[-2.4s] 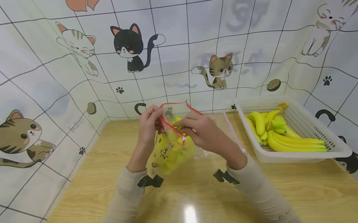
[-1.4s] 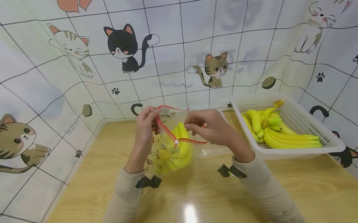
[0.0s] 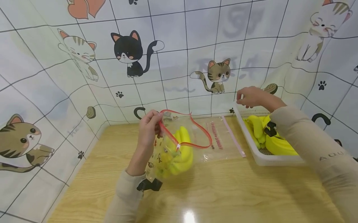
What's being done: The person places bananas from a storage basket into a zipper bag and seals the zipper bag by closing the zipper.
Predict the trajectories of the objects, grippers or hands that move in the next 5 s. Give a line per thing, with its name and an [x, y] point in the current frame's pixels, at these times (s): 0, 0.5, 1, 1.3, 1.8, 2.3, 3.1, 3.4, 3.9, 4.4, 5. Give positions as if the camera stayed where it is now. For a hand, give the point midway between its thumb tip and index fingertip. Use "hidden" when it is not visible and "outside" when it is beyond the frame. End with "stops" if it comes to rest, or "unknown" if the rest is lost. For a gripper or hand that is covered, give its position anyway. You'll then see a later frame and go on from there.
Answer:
single yellow banana: [251, 131] [251, 131] [251, 131] [251, 133] [248, 127] [246, 117] [225, 92] [208, 94] [184, 120] [178, 120] [172, 128]
right hand: [239, 102] [244, 114] [244, 121] [245, 123] [247, 117] [247, 101] [234, 70] [224, 67] [208, 89] [207, 94] [188, 114]

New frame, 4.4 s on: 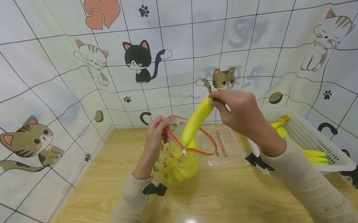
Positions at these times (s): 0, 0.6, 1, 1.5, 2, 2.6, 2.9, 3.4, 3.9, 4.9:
red-zipper cartoon-print bag with bananas: [180, 155] [179, 154] [178, 154] [179, 153] [179, 153] [178, 146] [177, 142] [185, 148] [188, 151] [196, 142]
single yellow banana: [194, 122] [185, 132] [180, 132] [179, 133] [178, 133] hidden hidden hidden hidden hidden
left hand: [171, 124] [171, 124] [170, 124] [171, 124] [171, 123] [167, 118] [168, 119] [179, 120] [182, 122] [195, 126]
right hand: [213, 100] [195, 119] [189, 124] [195, 130] [194, 132] [208, 125] [208, 125] [204, 126] [204, 127] [216, 114]

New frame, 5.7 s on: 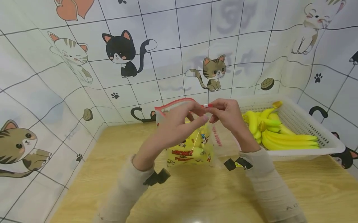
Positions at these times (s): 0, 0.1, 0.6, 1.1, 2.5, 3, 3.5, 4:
red-zipper cartoon-print bag with bananas: [188, 138] [188, 139] [189, 142] [188, 139] [197, 134] [196, 134] [198, 130] [206, 126]
left hand: [209, 117] [211, 111] [209, 109] [207, 108] [188, 116] [172, 119] [162, 115] [171, 106]
right hand: [209, 109] [209, 108] [208, 109] [209, 109] [228, 104] [229, 104] [234, 102] [245, 97]

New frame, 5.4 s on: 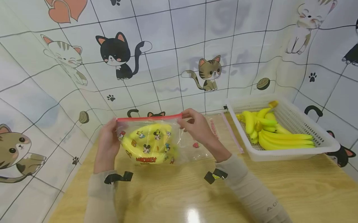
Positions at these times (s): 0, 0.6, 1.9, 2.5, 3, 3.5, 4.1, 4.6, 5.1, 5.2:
red-zipper cartoon-print bag with bananas: [149, 141] [146, 140] [144, 142] [130, 141] [119, 143] [118, 143] [121, 144] [117, 143] stops
left hand: [120, 119] [118, 121] [133, 135] unknown
right hand: [179, 121] [168, 149] [160, 141] [148, 145] [135, 148] [137, 149] [152, 138] [184, 125] [210, 111] [213, 108]

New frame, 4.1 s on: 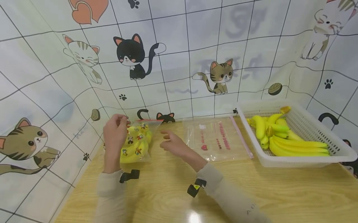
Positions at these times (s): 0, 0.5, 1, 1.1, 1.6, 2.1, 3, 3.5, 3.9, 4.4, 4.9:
clear pink-zipper bag: [216, 139] [216, 139] [216, 139] [216, 139] [192, 143] [184, 144] [182, 144] [183, 143] [183, 144] [185, 144] [189, 143]
left hand: [127, 117] [175, 127] [217, 148] [218, 149] [195, 150] [218, 149] [212, 146] [209, 139] [207, 138] [208, 137] [208, 135]
right hand: [162, 138] [195, 126] [221, 113] [224, 111] [233, 108] [230, 112] [228, 117] [220, 121] [209, 125] [205, 128] [208, 129]

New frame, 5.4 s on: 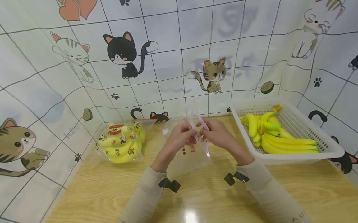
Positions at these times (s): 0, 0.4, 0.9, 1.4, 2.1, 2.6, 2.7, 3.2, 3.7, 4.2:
clear pink-zipper bag: [186, 144] [183, 143] [186, 140] [186, 136] [189, 134] [188, 135] [187, 132] [185, 134] [184, 136] [185, 137]
left hand: [198, 133] [200, 135] [195, 131] [177, 130] [171, 126] [175, 120] [170, 119] [170, 119] [175, 117] [179, 117]
right hand: [201, 129] [199, 130] [204, 132] [210, 129] [212, 135] [209, 135] [211, 134] [208, 135] [205, 131] [202, 129]

